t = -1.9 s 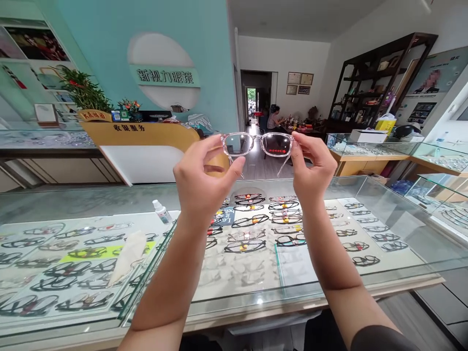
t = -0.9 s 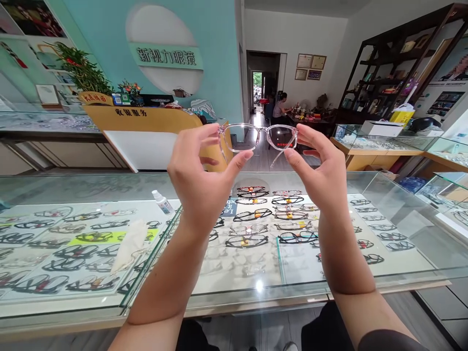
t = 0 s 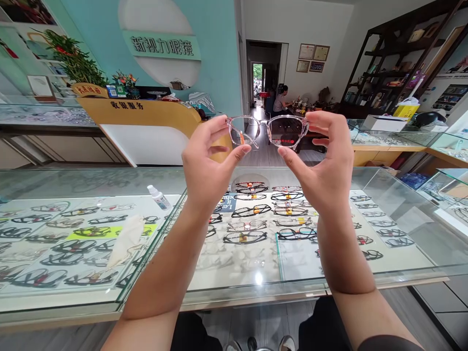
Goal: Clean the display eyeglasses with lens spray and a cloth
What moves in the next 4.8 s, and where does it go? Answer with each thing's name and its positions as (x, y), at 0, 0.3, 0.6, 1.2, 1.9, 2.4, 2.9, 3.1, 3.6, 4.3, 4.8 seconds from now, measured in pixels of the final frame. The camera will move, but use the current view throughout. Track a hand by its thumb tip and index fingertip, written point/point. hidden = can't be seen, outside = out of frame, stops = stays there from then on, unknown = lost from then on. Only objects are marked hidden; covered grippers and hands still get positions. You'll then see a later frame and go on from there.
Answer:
clear-framed eyeglasses: (266, 131) (263, 130) (263, 128) (261, 127) (260, 128) (257, 133) (256, 127) (256, 128) (261, 131) (254, 127) (255, 128)
left hand: (254, 150)/(230, 120) (256, 152)/(226, 118) (257, 152)/(221, 117) (251, 149)/(220, 121) (246, 145)/(223, 123) (252, 150)/(220, 120) (246, 146)/(219, 117) (246, 147)/(220, 116) (253, 149)/(221, 116) (246, 146)/(214, 110) (248, 147)/(210, 112)
right hand: (284, 149)/(301, 110) (283, 150)/(296, 111) (283, 148)/(301, 109) (284, 147)/(295, 114) (286, 146)/(294, 115) (280, 151)/(282, 128) (279, 147)/(291, 106) (278, 147)/(290, 107) (276, 149)/(289, 123) (283, 145)/(287, 117) (285, 142)/(287, 115)

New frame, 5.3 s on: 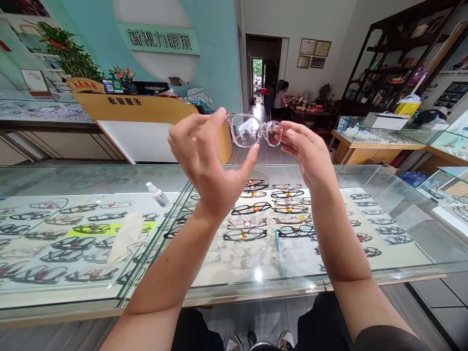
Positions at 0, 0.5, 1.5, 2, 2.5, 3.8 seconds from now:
clear-framed eyeglasses: (259, 131) (246, 125) (252, 129) (256, 132) (259, 141) (265, 133)
left hand: (255, 149)/(223, 112) (246, 139)/(209, 107) (251, 146)/(207, 111) (254, 152)/(214, 113) (260, 158)/(234, 115) (266, 154)/(257, 147)
right hand: (286, 132)/(278, 124) (283, 138)/(278, 116) (294, 125)/(282, 117) (294, 126)/(278, 114) (280, 145)/(274, 139) (273, 145)/(268, 149)

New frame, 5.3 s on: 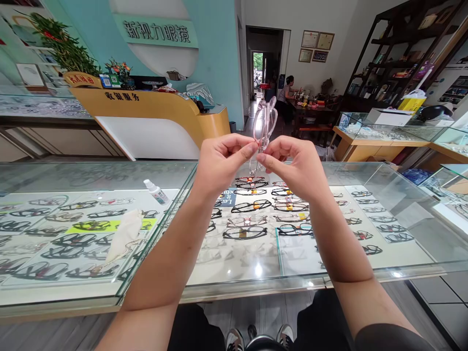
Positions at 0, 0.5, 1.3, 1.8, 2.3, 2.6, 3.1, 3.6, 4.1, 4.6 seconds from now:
clear-framed eyeglasses: (262, 132) (271, 140) (255, 192) (252, 197) (251, 200) (251, 200) (252, 200) (252, 200) (252, 200) hidden
dark thin-rimmed eyeglasses: (251, 192) (251, 192) (251, 192) (251, 192) (251, 192) (251, 192) (251, 192) (256, 197) (282, 183) hidden
left hand: (264, 145)/(259, 150) (264, 150)/(266, 152) (253, 191)/(253, 193) (250, 197)/(249, 196) (250, 196)/(249, 195) (249, 198)/(249, 197) (249, 190)/(252, 188) (249, 189)/(252, 188) (282, 177)/(277, 176) (267, 191)/(263, 189)
right hand: (250, 154)/(264, 164) (259, 154)/(262, 164) (294, 173)/(310, 188) (272, 200)/(272, 200) (272, 204)/(272, 205) (271, 206)/(271, 207) (271, 202)/(274, 206) (273, 199)/(275, 204) (279, 182)/(280, 186) (267, 196)/(271, 199)

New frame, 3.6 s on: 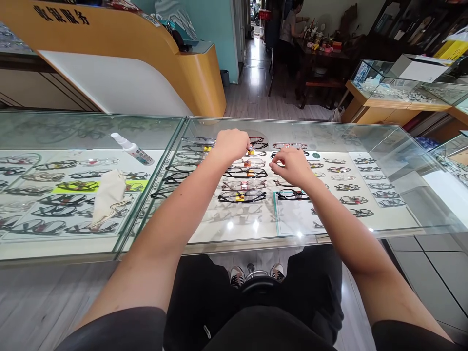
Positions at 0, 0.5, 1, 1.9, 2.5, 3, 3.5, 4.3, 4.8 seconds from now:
dark thin-rimmed eyeglasses: (253, 153) (285, 125) (265, 146) (263, 145) (266, 145) (243, 129) (267, 143) (278, 136) (278, 134)
small white spray bottle: (132, 149) (132, 149) (132, 149) (132, 149) (132, 149) (132, 149) (132, 149) (132, 149) (106, 141)
left hand: (244, 151)/(247, 149) (286, 133)/(279, 133) (266, 152)/(261, 150) (260, 151)/(255, 151) (258, 150)/(255, 149) (241, 135)/(238, 136) (266, 157)/(261, 155) (170, 119)/(149, 100) (144, 147)/(118, 132)
right hand: (272, 163)/(274, 168) (281, 140)/(282, 147) (266, 157)/(269, 162) (273, 156)/(265, 146) (272, 156)/(266, 149) (270, 157)/(269, 154) (258, 167)/(257, 149) (263, 160)/(261, 153) (271, 156)/(269, 159)

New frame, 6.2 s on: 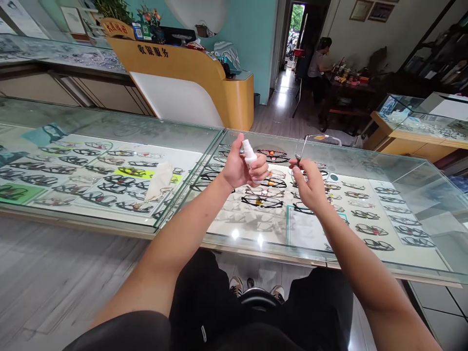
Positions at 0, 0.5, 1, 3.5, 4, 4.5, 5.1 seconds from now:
dark thin-rimmed eyeglasses: (303, 154) (290, 166) (296, 162) (300, 162) (301, 162) (303, 158) (305, 162)
small white spray bottle: (250, 157) (271, 166) (266, 163) (188, 146) stops
beige cleaning cloth: (160, 181) (160, 181) (160, 181) (160, 181) (149, 172) (173, 112) (269, 171)
left hand: (236, 127)/(252, 165) (271, 153)/(268, 168) (275, 157)/(267, 169) unknown
right hand: (294, 168)/(288, 166) (289, 173)/(277, 176) (295, 168)/(283, 171) (301, 167)/(289, 165) (300, 167)/(289, 165) (302, 164)/(290, 163) (311, 168)/(293, 169)

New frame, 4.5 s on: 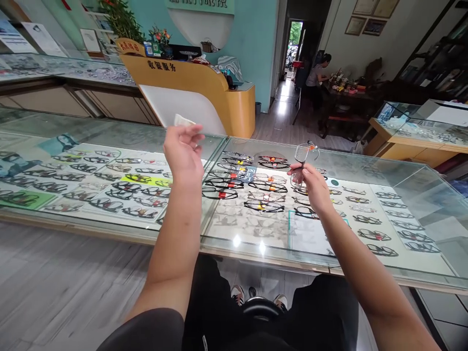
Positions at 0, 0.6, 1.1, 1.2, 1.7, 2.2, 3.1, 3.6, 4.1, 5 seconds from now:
dark thin-rimmed eyeglasses: (303, 164) (305, 168) (296, 171) (298, 170) (306, 164) (311, 161) (317, 159) (314, 160) (313, 163) (285, 177)
beige cleaning cloth: (184, 124) (272, 176) (272, 179) (276, 179) (282, 184) (276, 177) (290, 176) (279, 172) (277, 169) (275, 168)
left hand: (184, 127)/(188, 129) (258, 155)/(254, 162) (265, 160)/(260, 166) (275, 167)/(263, 167) (280, 165)/(283, 169) (271, 156)/(274, 161) (276, 170)/(286, 170) (269, 161)/(275, 160) (274, 160)/(275, 161) (277, 167)/(273, 166)
right hand: (302, 169)/(291, 168) (310, 173)/(293, 174) (297, 178)/(283, 178) (299, 176)/(284, 177) (309, 168)/(296, 167) (312, 165)/(300, 165) (319, 162)/(306, 159) (317, 163)/(304, 162) (313, 164)/(300, 164) (287, 182)/(277, 190)

